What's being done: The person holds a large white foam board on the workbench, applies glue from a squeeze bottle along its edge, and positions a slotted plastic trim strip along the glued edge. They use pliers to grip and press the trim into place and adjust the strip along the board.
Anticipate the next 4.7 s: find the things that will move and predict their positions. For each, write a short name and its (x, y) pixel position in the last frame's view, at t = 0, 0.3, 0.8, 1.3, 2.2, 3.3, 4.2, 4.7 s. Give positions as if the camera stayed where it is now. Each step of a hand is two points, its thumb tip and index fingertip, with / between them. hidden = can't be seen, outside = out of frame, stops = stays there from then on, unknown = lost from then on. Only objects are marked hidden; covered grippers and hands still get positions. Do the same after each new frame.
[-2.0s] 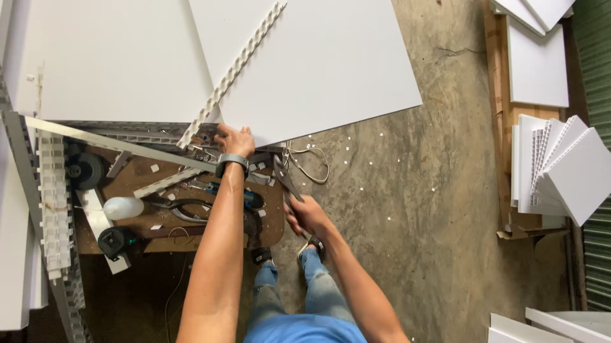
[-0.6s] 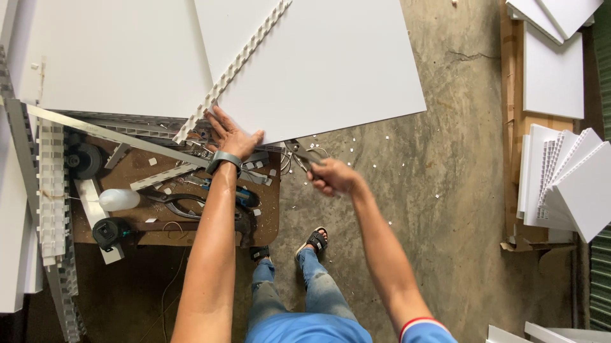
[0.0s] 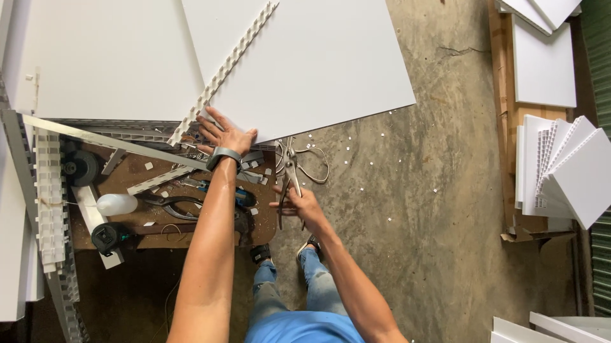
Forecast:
silver slip-joint pliers: (289, 177) (294, 175) (314, 164) (287, 200) (312, 168) (309, 167) (320, 173) (321, 165)
right hand: (291, 187)/(281, 189) (298, 173)/(284, 175) (314, 161)/(306, 170) (286, 203)/(275, 208) (313, 164)/(298, 166) (309, 170)/(306, 181) (323, 172)/(308, 166) (322, 164)/(307, 161)

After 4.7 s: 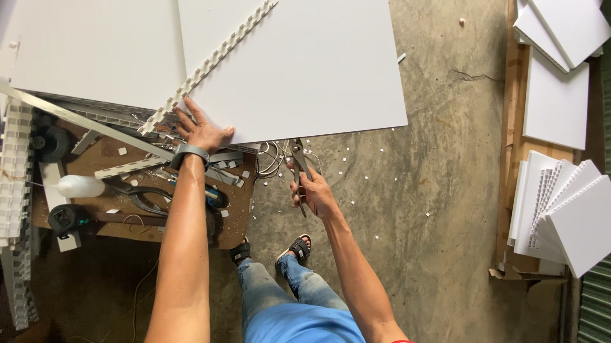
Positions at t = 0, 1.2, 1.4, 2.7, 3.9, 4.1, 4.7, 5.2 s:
silver slip-joint pliers: (303, 172) (289, 177) (313, 218) (309, 179) (303, 167) (293, 165) (300, 199) (310, 176)
left hand: (234, 129)/(183, 98) (249, 129)/(225, 95) (250, 129)/(232, 98) (248, 132)/(238, 104) (245, 138)/(238, 104) stops
right hand: (304, 171)/(290, 166) (291, 181)/(283, 192) (314, 216)/(306, 226) (314, 184)/(305, 181) (306, 166)/(293, 165) (293, 164)/(281, 170) (303, 195)/(293, 202) (314, 171)/(299, 168)

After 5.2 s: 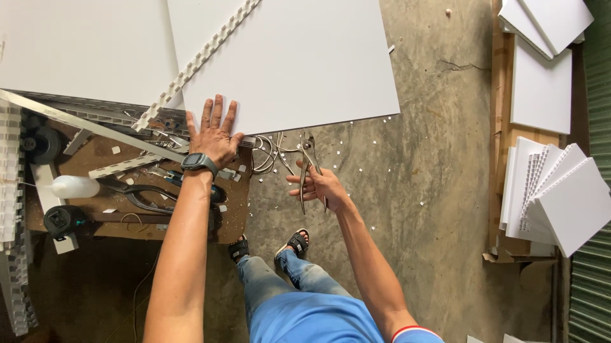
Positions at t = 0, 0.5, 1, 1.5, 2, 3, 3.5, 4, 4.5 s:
silver slip-joint pliers: (310, 169) (314, 162) (270, 151) (330, 191) (311, 95) (299, 70) stops
white slotted plastic trim strip: (199, 62) (199, 62) (199, 62) (199, 62) (199, 62) (245, 99) (288, 173) (316, 138) (312, 128)
left hand: (243, 134)/(234, 101) (243, 133)/(234, 102) (243, 134)/(233, 103) (244, 133)/(236, 102) (241, 130)/(234, 100) (180, 162)/(184, 158) (200, 201)/(201, 187) (214, 157)/(209, 154) (211, 146)/(209, 153)
right hand: (313, 165)/(299, 162) (314, 158)/(297, 161) (271, 140)/(258, 148) (334, 189)/(321, 198) (305, 115)/(322, 93) (300, 171)/(291, 164) (366, 141)/(361, 129) (367, 126)/(372, 117) (367, 120)/(375, 115)

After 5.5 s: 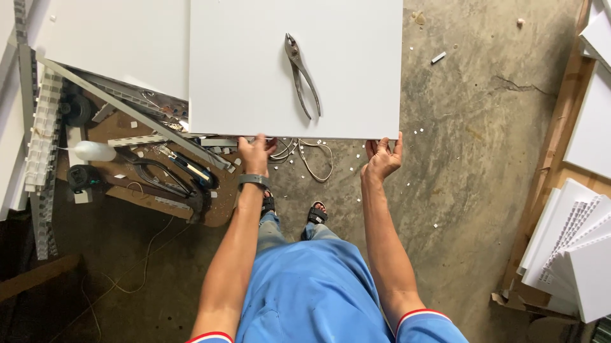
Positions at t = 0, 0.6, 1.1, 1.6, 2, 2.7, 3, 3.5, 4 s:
left hand: (256, 130)/(256, 137) (289, 135)/(245, 136) (293, 135)/(254, 133) (283, 134)/(279, 133) (290, 132)/(290, 135) (269, 135)/(231, 133) (270, 134)/(247, 127) (269, 136)/(226, 136) (275, 133)/(230, 138)
right hand: (387, 137)/(398, 131) (370, 138)/(402, 135) (372, 138)/(403, 137) (371, 139)/(401, 136) (372, 138)/(404, 138) (373, 140)/(404, 141) (374, 138)/(402, 138) (374, 136)/(399, 135) (379, 139)/(403, 139)

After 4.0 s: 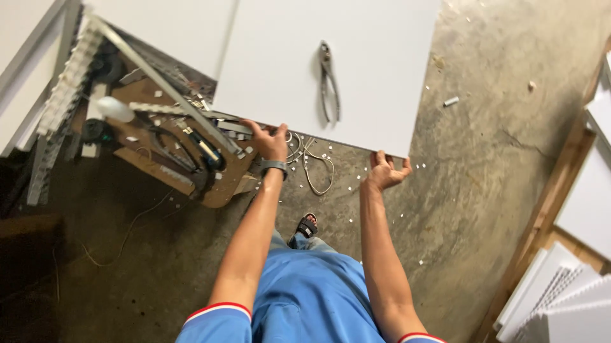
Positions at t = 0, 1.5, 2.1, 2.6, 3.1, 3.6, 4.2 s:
white slotted plastic trim strip: (307, 135) (316, 147) (305, 148) (304, 160) (312, 166) stops
translucent glue squeeze bottle: hidden (106, 110) (201, 91) (275, 101) (301, 116) stops
left hand: (284, 123)/(239, 120) (128, 108)/(98, 104) (223, 98)/(197, 78) (284, 104)/(259, 89) (303, 159)/(300, 160) (307, 160)/(305, 159) (314, 164)/(311, 161)
right hand: (382, 150)/(404, 155) (386, 161)/(407, 163) (385, 162)/(399, 160) (383, 173)/(381, 168) (395, 181)/(388, 178) (419, 170)/(434, 148) (297, 135)/(309, 88)

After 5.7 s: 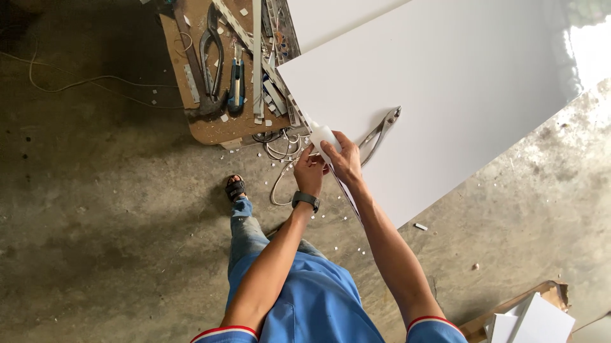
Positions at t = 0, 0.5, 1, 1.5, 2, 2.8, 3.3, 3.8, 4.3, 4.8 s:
white slotted plastic trim strip: (317, 149) (317, 148) (317, 148) (318, 147) (318, 147) (317, 142) (316, 142) (315, 140) (315, 132) (315, 131)
left hand: (325, 157)/(316, 141) (326, 155)/(316, 141) (323, 158)/(315, 142) (324, 156)/(313, 140) (321, 155)/(309, 139) (320, 144)/(305, 129) (317, 140)/(303, 125) (316, 138)/(303, 122) (315, 130)/(301, 120) (316, 128)/(302, 119)

